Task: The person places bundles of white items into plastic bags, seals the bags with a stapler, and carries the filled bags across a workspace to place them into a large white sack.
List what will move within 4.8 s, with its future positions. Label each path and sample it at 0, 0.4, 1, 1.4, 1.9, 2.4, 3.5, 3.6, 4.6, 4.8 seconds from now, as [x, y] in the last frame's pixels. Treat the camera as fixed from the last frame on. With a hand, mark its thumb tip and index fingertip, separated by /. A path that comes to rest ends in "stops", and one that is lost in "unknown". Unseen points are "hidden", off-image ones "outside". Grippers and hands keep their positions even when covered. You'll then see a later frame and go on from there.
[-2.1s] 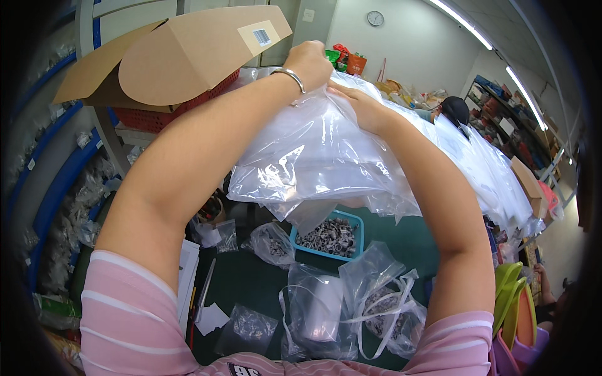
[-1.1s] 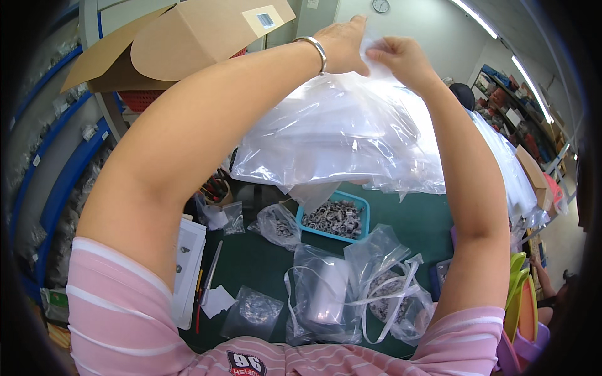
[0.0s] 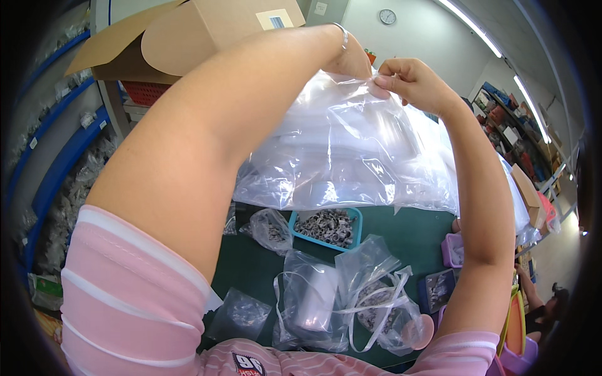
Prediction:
large clear plastic bag of white bags: [343, 146] [343, 149] [343, 154] [330, 157] [283, 116] [296, 118] [294, 132] stops
bunch of long translucent plastic strips: [376, 306] [376, 306] [376, 306] [376, 306] [376, 306] [376, 306] [376, 306] [369, 308] [302, 325] [341, 330]
left hand: [355, 78]/[357, 83] [367, 91]/[362, 87] [377, 92]/[385, 90] [351, 81]/[356, 77] [234, 159]/[226, 137] [268, 120]/[269, 116] [282, 323]/[288, 308] [289, 325]/[296, 310] [245, 279]/[249, 300] [262, 260]/[279, 275]
right hand: [376, 80]/[383, 88] [376, 81]/[383, 85] [374, 76]/[383, 75] [379, 156]/[380, 96] [362, 64]/[369, 67] [334, 54]/[339, 51] [351, 321]/[357, 307] [353, 319]/[358, 307] [354, 337]/[359, 337] [340, 354]/[333, 357]

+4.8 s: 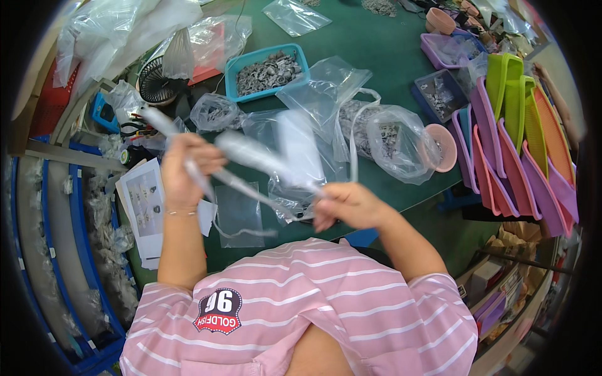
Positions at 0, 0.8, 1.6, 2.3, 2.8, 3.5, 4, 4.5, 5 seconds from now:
bunch of long translucent plastic strips: [254, 164] [303, 248] outside hidden hidden hidden hidden hidden hidden
left hand: [170, 140]/[193, 142] [308, 256]/[296, 245] [354, 308]/[348, 307] outside unknown
right hand: [323, 202]/[319, 210] [296, 242]/[290, 194] outside outside unknown

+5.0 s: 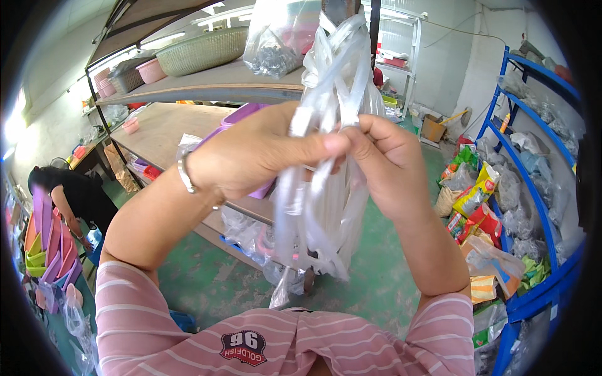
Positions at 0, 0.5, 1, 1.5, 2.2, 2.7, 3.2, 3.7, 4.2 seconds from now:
bunch of long translucent plastic strips: [325, 127] [323, 100] [332, 99] [356, 86] [348, 135] [348, 145] [335, 94] [338, 123] [335, 140]
left hand: [348, 139]/[344, 134] [297, 122]/[308, 133] [296, 91]/[317, 112] [326, 105]/[334, 115] [368, 126]/[375, 148] [347, 133]/[348, 145] [334, 132]/[333, 144] [342, 124]/[334, 148] [326, 129]/[317, 150]
right hand: [347, 129]/[338, 140] [370, 130]/[347, 133] [395, 103]/[362, 107] [418, 102]/[399, 110] [329, 206]/[308, 218] [424, 134]/[409, 111] [343, 96]/[346, 75] [369, 117]/[347, 100] [382, 158]/[388, 126]

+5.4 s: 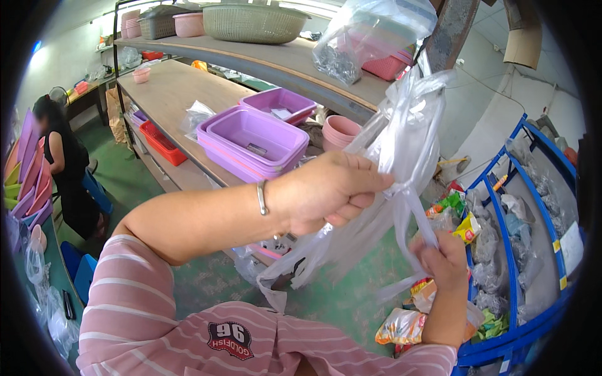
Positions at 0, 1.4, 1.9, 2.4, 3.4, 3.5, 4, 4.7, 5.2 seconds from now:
bunch of long translucent plastic strips: [404, 183] [368, 210] [357, 236] [345, 232] hidden hidden hidden hidden hidden
left hand: [387, 176]/[377, 190] [270, 274]/[263, 274] [222, 278]/[220, 280] [147, 340]/[150, 342] [143, 322]/[145, 326] [130, 305]/[132, 305] [92, 223]/[92, 226] [106, 159]/[105, 162] [107, 125]/[106, 127]
right hand: [424, 250]/[419, 241] [330, 291]/[321, 299] [307, 267]/[299, 275] [271, 245]/[266, 247] [105, 135]/[105, 137] [105, 149]/[105, 148] [118, 150]/[120, 146] [117, 116]/[119, 116] [112, 104]/[113, 104]

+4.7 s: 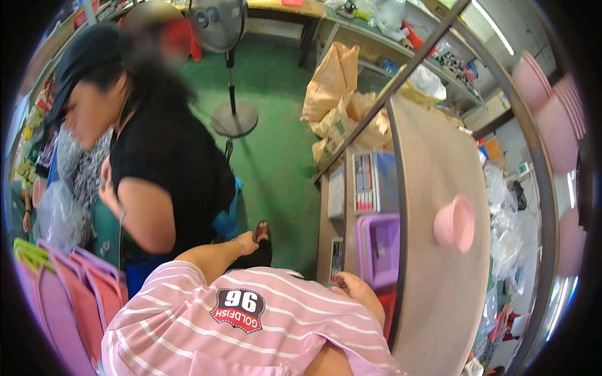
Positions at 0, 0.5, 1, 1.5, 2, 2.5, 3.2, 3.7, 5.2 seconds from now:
left hand: [258, 247]/[253, 242] [295, 149]/[292, 146] [285, 103]/[283, 103] [302, 68]/[299, 69] [341, 11]/[346, 4] [351, 7]/[357, 5] outside outside [354, 20]/[359, 23]
right hand: [334, 289]/[338, 278] [338, 164]/[338, 159] [347, 87]/[349, 87] [367, 69]/[371, 71] [336, 53]/[338, 49] [344, 63]/[345, 67] [353, 34]/[354, 35] [363, 69]/[364, 72] [330, 62]/[330, 74]

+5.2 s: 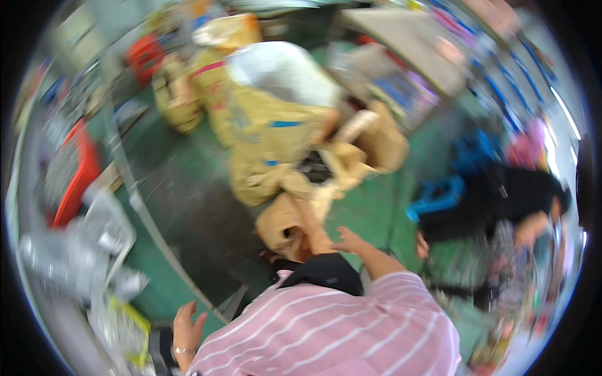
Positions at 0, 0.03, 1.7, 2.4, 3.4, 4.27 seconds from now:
left hand: [203, 319]/[194, 307] [204, 320]/[194, 308] [136, 135]/[133, 129] [114, 103]/[111, 102] [103, 77]/[102, 75] [126, 45]/[127, 46]
right hand: [330, 247]/[338, 230] [327, 242]/[333, 223] [214, 103]/[219, 102] [192, 66]/[194, 66] [186, 60]/[188, 60] [189, 57]/[192, 59]

